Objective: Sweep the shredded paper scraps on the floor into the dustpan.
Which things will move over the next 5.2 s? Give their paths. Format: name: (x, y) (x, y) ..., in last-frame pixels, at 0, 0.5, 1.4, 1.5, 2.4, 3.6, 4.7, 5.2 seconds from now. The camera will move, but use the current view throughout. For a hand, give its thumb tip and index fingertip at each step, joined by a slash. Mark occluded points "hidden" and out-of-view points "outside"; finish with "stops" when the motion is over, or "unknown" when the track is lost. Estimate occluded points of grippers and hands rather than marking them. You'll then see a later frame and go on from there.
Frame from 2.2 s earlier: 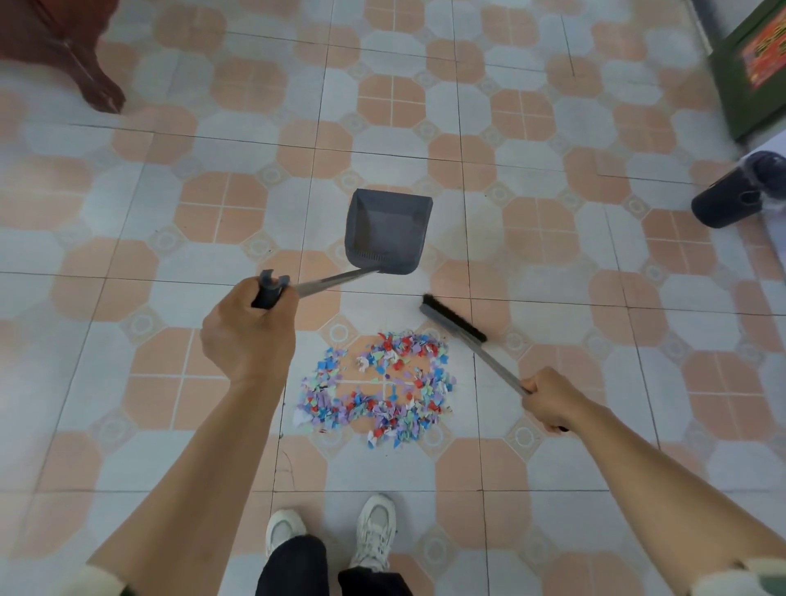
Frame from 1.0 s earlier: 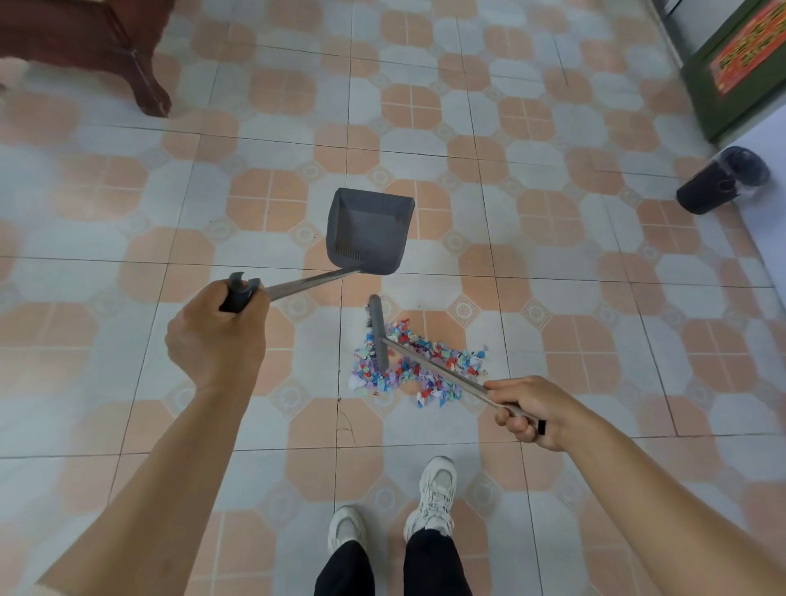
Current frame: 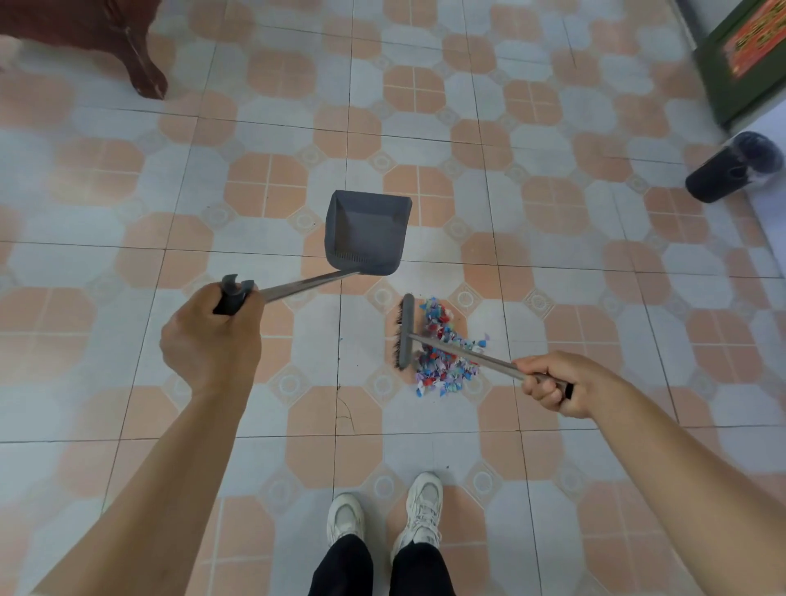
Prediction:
gray long-handled dustpan: (367, 234) (384, 228) (429, 243) (431, 246) (400, 296) (430, 369) (445, 333) (442, 322)
gray broom with metal handle: (436, 344) (374, 342) (463, 358) (454, 381) (497, 360) (542, 329) (539, 256) (520, 258)
colorful shredded paper scraps: (443, 350) (440, 338) (460, 353) (461, 350) (465, 343) stops
left hand: (244, 281)/(243, 305) (264, 275)/(265, 293) (313, 279)/(308, 303) (311, 282)/(307, 306) (279, 324)/(271, 338) (386, 346)/(377, 355) (399, 334)/(393, 335) (396, 339)/(397, 336)
right hand: (519, 372)/(513, 373) (434, 352)/(435, 358) (563, 390)/(548, 384) (561, 410)/(543, 400) (585, 378)/(571, 370) (632, 376)/(617, 359) (582, 293)/(574, 289) (569, 289)/(558, 288)

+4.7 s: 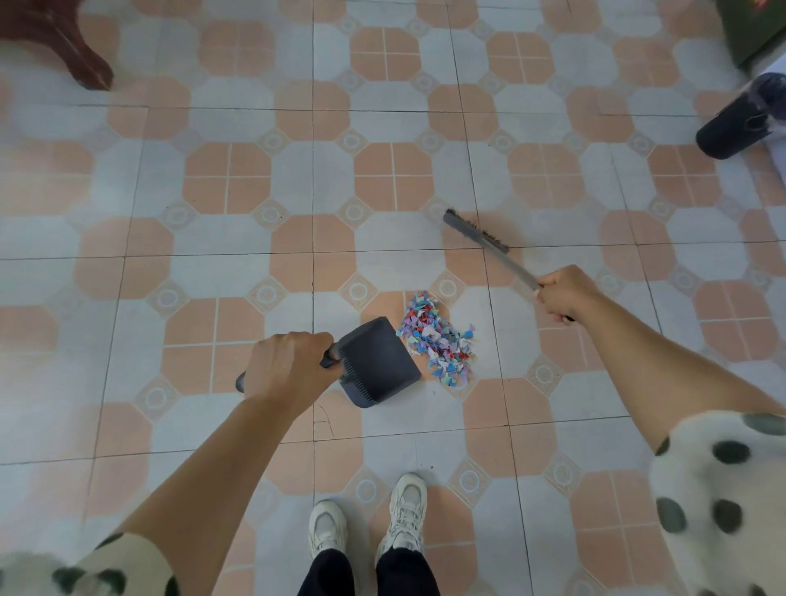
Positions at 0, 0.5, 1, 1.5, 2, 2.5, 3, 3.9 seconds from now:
gray long-handled dustpan: (375, 362) (373, 348) (370, 371) (368, 393) (372, 397) (368, 401) (343, 416) (324, 437)
gray broom with metal handle: (497, 254) (477, 256) (471, 333) (511, 375) (492, 410) (436, 414) (454, 363) (503, 405)
colorful shredded paper scraps: (436, 339) (436, 339) (431, 347) (425, 364) (420, 366) (376, 379) (354, 387) (343, 403)
left hand: (321, 367)/(309, 373) (321, 372)/(315, 372) (324, 358)/(313, 366) (331, 369)/(323, 373) (349, 368)/(337, 370) (342, 371)/(332, 372) (301, 389)/(286, 394) (275, 411)/(259, 418)
right hand: (546, 297)/(539, 290) (533, 291)/(520, 290) (577, 371)/(562, 377) (629, 442)/(606, 424) (556, 466)/(541, 465) (537, 486)/(511, 473) (556, 415)/(539, 408) (607, 481)/(593, 475)

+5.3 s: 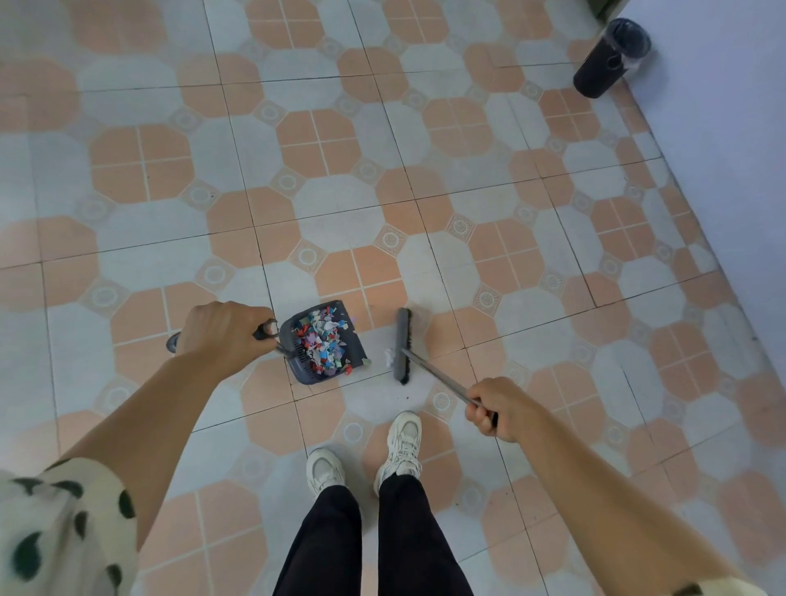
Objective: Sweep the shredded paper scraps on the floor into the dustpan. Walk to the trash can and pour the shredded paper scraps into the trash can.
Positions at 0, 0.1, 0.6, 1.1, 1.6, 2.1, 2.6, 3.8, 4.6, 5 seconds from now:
gray long-handled dustpan: (319, 343) (317, 343) (309, 345) (283, 349) (273, 357) (256, 382) (248, 392) (219, 410) (244, 353) (329, 275)
gray broom with metal handle: (424, 364) (403, 356) (386, 317) (380, 332) (370, 315) (360, 367) (342, 339) (285, 399) (315, 338) (401, 249)
colorful shredded paper scraps: (323, 342) (323, 341) (310, 343) (285, 347) (276, 355) (259, 383) (251, 393) (219, 415) (243, 352) (333, 273)
left hand: (266, 328)/(257, 334) (267, 326)/(258, 333) (252, 331)/(242, 337) (226, 334)/(213, 344) (216, 346)/(199, 357) (197, 372)/(180, 378) (184, 385)/(165, 394) (155, 413)/(131, 425) (175, 361)/(157, 373) (241, 267)/(224, 278)
right hand: (479, 405)/(466, 407) (464, 397)/(451, 401) (476, 360)/(459, 361) (439, 357)/(428, 362) (464, 342)/(451, 344) (422, 402)/(410, 409) (434, 371)/(418, 368) (380, 425)/(362, 428) (430, 372)/(405, 375) (542, 302)/(503, 301)

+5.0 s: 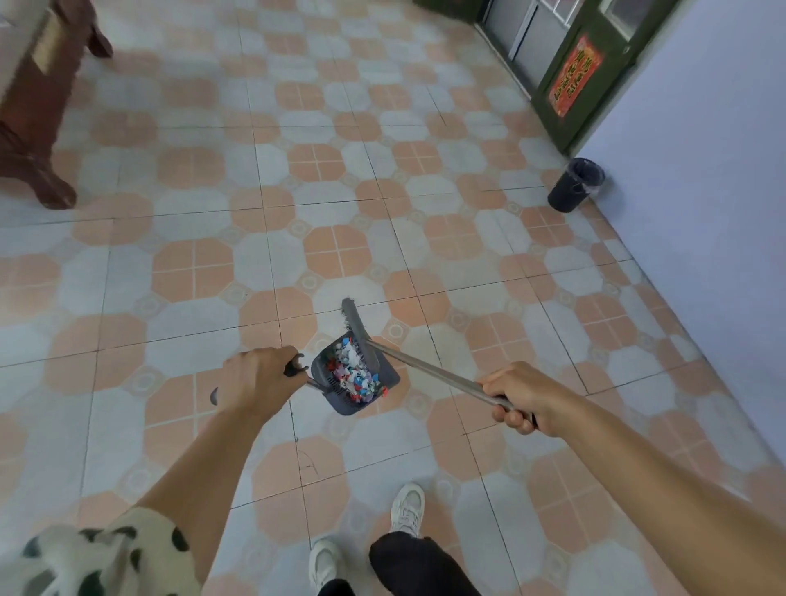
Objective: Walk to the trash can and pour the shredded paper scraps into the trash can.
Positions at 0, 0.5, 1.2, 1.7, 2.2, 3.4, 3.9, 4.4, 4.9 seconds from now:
gray long-handled dustpan: (351, 374) (464, 284) (555, 152) (594, 71) (634, 44) (636, 32) (640, 42) stops
gray broom with metal handle: (400, 356) (507, 272) (601, 140) (640, 64) (683, 34) (675, 45) (669, 52) stops
colorful shredded paper scraps: (354, 372) (474, 277) (561, 146) (596, 71) (634, 47) (633, 38) (638, 45) stops
left hand: (293, 368)/(281, 376) (416, 259)/(408, 266) (522, 121)/(512, 124) (572, 43)/(562, 48) (610, 21)/(602, 20) (604, 16)/(597, 20) (598, 28)/(593, 29) (597, 33)/(595, 30) (588, 39)/(589, 34)
right hand: (496, 395)/(472, 394) (598, 310)/(570, 309) (671, 170)/(648, 177) (684, 94)/(669, 102) (711, 59)/(705, 58) (686, 45)/(678, 58) (683, 53)/(673, 63) stops

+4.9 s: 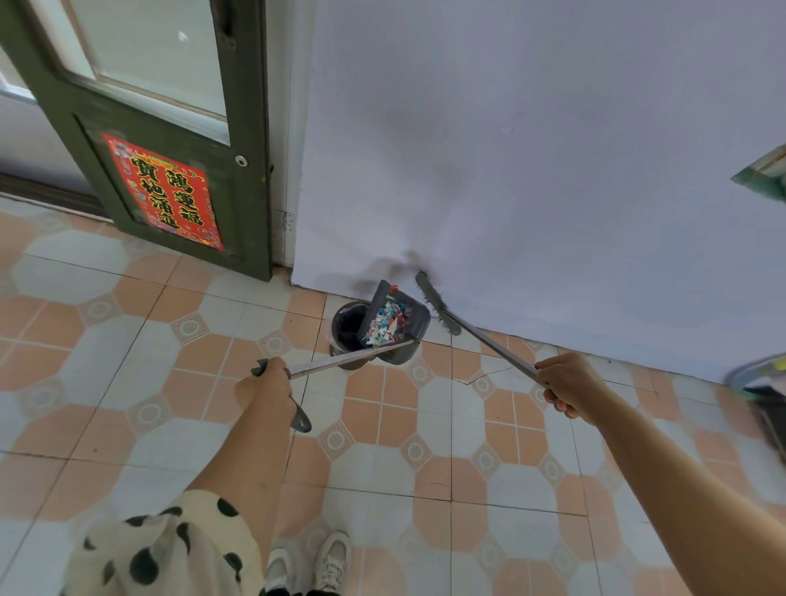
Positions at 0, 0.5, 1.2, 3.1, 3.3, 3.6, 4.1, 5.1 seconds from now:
gray long-handled dustpan: (394, 323) (387, 320) (379, 318) (376, 301) (375, 312) (383, 307) (399, 290) (332, 266)
gray broom with metal handle: (470, 329) (462, 329) (460, 329) (459, 329) (462, 334) (465, 332) (474, 339) (429, 302)
colorful shredded paper scraps: (387, 323) (377, 323) (374, 330) (352, 334) stops
left hand: (282, 367)/(279, 372) (280, 373)/(276, 378) (276, 379)/(278, 386) (288, 408)/(291, 404) (301, 416)/(301, 413) (297, 407)/(304, 406) (286, 353)/(289, 360) (261, 230)/(241, 242)
right hand: (550, 379)/(535, 383) (542, 380)/(524, 381) (539, 380)/(520, 376) (540, 382)/(521, 378) (541, 383)/(527, 383) (544, 380)/(523, 376) (551, 382)/(535, 386) (495, 348)/(488, 346)

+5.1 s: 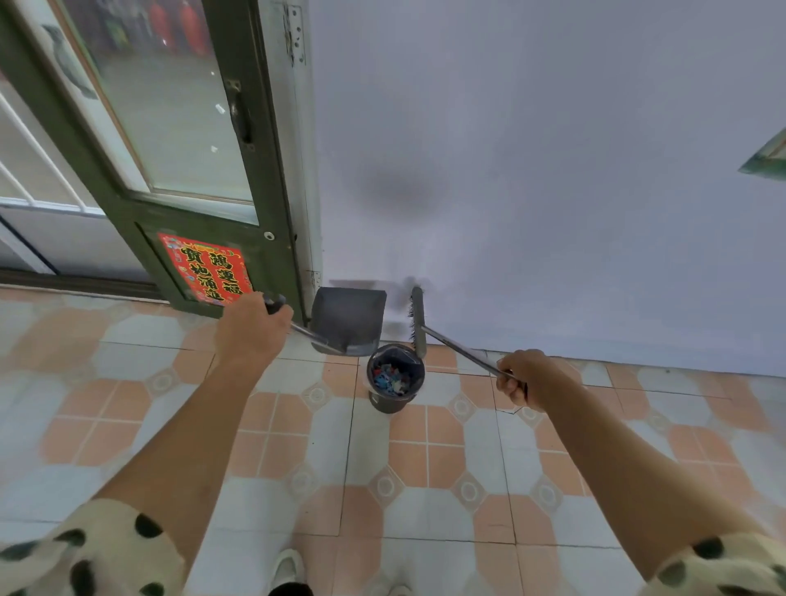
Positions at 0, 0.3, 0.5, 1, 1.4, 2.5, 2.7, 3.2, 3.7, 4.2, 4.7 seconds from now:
gray long-handled dustpan: (348, 321) (291, 331) (259, 347) (258, 364) (286, 360) (325, 358) (324, 355) (328, 351) (327, 351) (323, 354) (312, 339)
gray broom with metal handle: (442, 339) (380, 330) (344, 336) (330, 371) (350, 373) (370, 352) (369, 332) (371, 327) (356, 344) (363, 330) (370, 307)
left hand: (284, 300)/(270, 312) (245, 301)/(231, 302) (227, 309)/(213, 311) (232, 344)/(225, 348) (258, 343)/(251, 346) (311, 344)/(302, 350) (310, 340)/(303, 347) (319, 336)/(310, 342) (319, 335)/(309, 340) (307, 344)/(298, 348) (285, 315)/(277, 320)
right hand: (511, 375)/(504, 374) (439, 366)/(429, 368) (400, 374)/(387, 377) (368, 401)/(361, 400) (385, 400)/(378, 400) (404, 382)/(398, 384) (400, 364)/(399, 366) (402, 341)/(404, 347) (407, 353)/(410, 360) (416, 349)/(414, 355) (442, 335)/(440, 339)

